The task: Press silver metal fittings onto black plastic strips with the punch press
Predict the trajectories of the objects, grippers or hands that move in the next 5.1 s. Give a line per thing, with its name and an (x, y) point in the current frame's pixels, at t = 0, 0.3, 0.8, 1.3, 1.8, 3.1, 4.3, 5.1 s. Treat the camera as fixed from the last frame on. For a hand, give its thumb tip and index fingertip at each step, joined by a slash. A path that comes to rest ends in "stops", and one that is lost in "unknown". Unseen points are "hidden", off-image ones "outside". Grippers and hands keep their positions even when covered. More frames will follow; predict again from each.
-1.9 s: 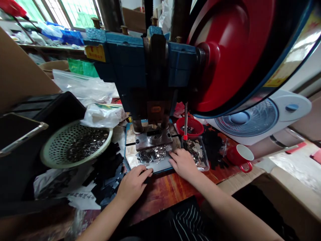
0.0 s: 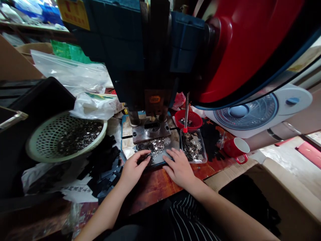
black plastic strip: (151, 125) (151, 125) (151, 125) (151, 125) (151, 125) (151, 125) (148, 125) (175, 128)
silver metal fitting: hidden hidden (146, 158) (133, 149) (124, 138) (142, 124) (143, 125) hidden
left hand: (150, 158)/(150, 153) (150, 158)/(150, 155) (150, 158)/(149, 156) (139, 149)/(139, 144) (138, 138)/(137, 135) (147, 123)/(147, 123) (146, 125)/(148, 123) (132, 134)/(132, 133)
right hand: (166, 167)/(163, 157) (167, 166)/(166, 154) (165, 167)/(163, 157) (169, 160)/(165, 160) (156, 122)/(154, 124) (156, 129)/(151, 125) (153, 133)/(150, 127) (190, 130)/(179, 131)

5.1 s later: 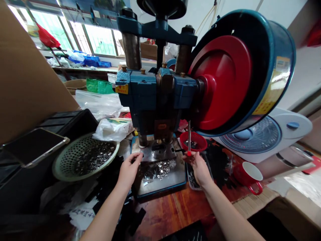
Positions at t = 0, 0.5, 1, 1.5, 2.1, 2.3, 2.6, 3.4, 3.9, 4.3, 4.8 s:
black plastic strip: hidden hidden (134, 175) (145, 179) (147, 176) (145, 178) (146, 177) (149, 169) (156, 167) (158, 145) (159, 146)
left hand: (142, 155)/(142, 154) (137, 165)/(136, 164) (135, 169)/(142, 168) (145, 176)/(143, 170) (142, 175)/(141, 171) (140, 176)/(140, 173) (141, 175)/(141, 171) (144, 179)/(144, 165) (153, 168)/(154, 164) (156, 147)/(157, 145) (152, 147)/(153, 142)
right hand: (194, 152)/(185, 154) (180, 149)/(175, 152) (185, 139)/(183, 141) (170, 172)/(167, 170) (162, 148)/(161, 149) (160, 148)/(159, 148) (163, 150)/(158, 147) (156, 174)/(152, 173) (161, 166)/(159, 165) (162, 146)/(161, 144) (168, 148)/(166, 146)

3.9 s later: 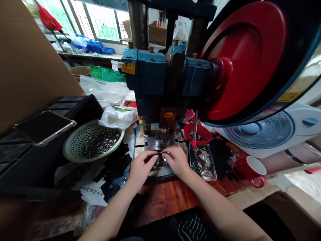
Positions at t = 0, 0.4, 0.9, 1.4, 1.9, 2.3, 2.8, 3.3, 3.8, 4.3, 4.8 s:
black plastic strip: (160, 154) (162, 134) stops
silver metal fitting: hidden hidden hidden hidden hidden (157, 157) (152, 148) (159, 135) (157, 135) hidden hidden
left hand: (156, 155)/(157, 152) (160, 135)/(161, 133) (156, 136)/(156, 131) (156, 165)/(157, 163) (161, 160)/(162, 153) (161, 157)/(161, 157) (152, 148)/(153, 146) (160, 135)/(161, 134) stops
right hand: (164, 154)/(162, 153) (166, 135)/(165, 133) (171, 137)/(170, 135) (180, 174)/(174, 168) (181, 173)/(177, 172) (171, 143)/(169, 144) (164, 139)/(162, 137) (168, 138)/(164, 135) (168, 140)/(162, 137) stops

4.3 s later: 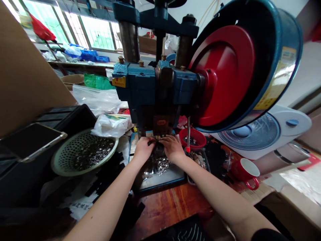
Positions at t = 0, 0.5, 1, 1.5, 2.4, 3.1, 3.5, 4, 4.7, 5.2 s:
black plastic strip: (158, 144) (158, 144) (179, 147) hidden hidden hidden hidden hidden hidden hidden
black plastic strip: (137, 214) (137, 214) (137, 214) (137, 214) (142, 209) (146, 188) (143, 188) (144, 189) (141, 187) (142, 177)
left hand: (154, 142)/(156, 141) (154, 142)/(156, 141) (142, 148)/(142, 145) (132, 174)/(133, 173) (141, 211)/(142, 210) (147, 188)/(146, 189) (145, 186)/(144, 188) (145, 187)/(145, 189) (143, 184)/(143, 185) (136, 171)/(144, 169)
right hand: (165, 147)/(158, 143) (164, 146)/(157, 145) (193, 148)/(184, 149) (181, 145)/(176, 147) (169, 165)/(167, 165) (168, 164)/(167, 165) (171, 162)/(169, 162) (169, 163)/(167, 163) (167, 149)/(164, 150) (160, 142)/(159, 141)

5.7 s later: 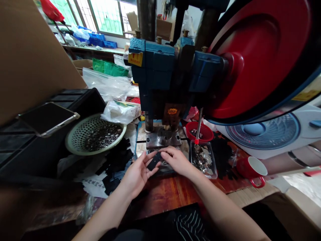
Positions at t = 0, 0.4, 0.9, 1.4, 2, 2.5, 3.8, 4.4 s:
black plastic strip: (154, 161) (159, 161) (162, 163) (165, 140) (165, 130) (166, 133) stops
left hand: (147, 153)/(156, 152) (144, 151)/(153, 150) (161, 161)/(160, 151) (162, 141)/(164, 137) (161, 131)/(164, 129) (157, 161)/(159, 159) (158, 158)/(157, 157) (151, 146)/(151, 143)
right hand: (163, 153)/(159, 151) (167, 166)/(161, 167) (167, 167)/(160, 161) (167, 142)/(164, 140) (167, 131)/(165, 129) (175, 166)/(171, 162) (175, 147)/(172, 148) (165, 136)/(163, 134)

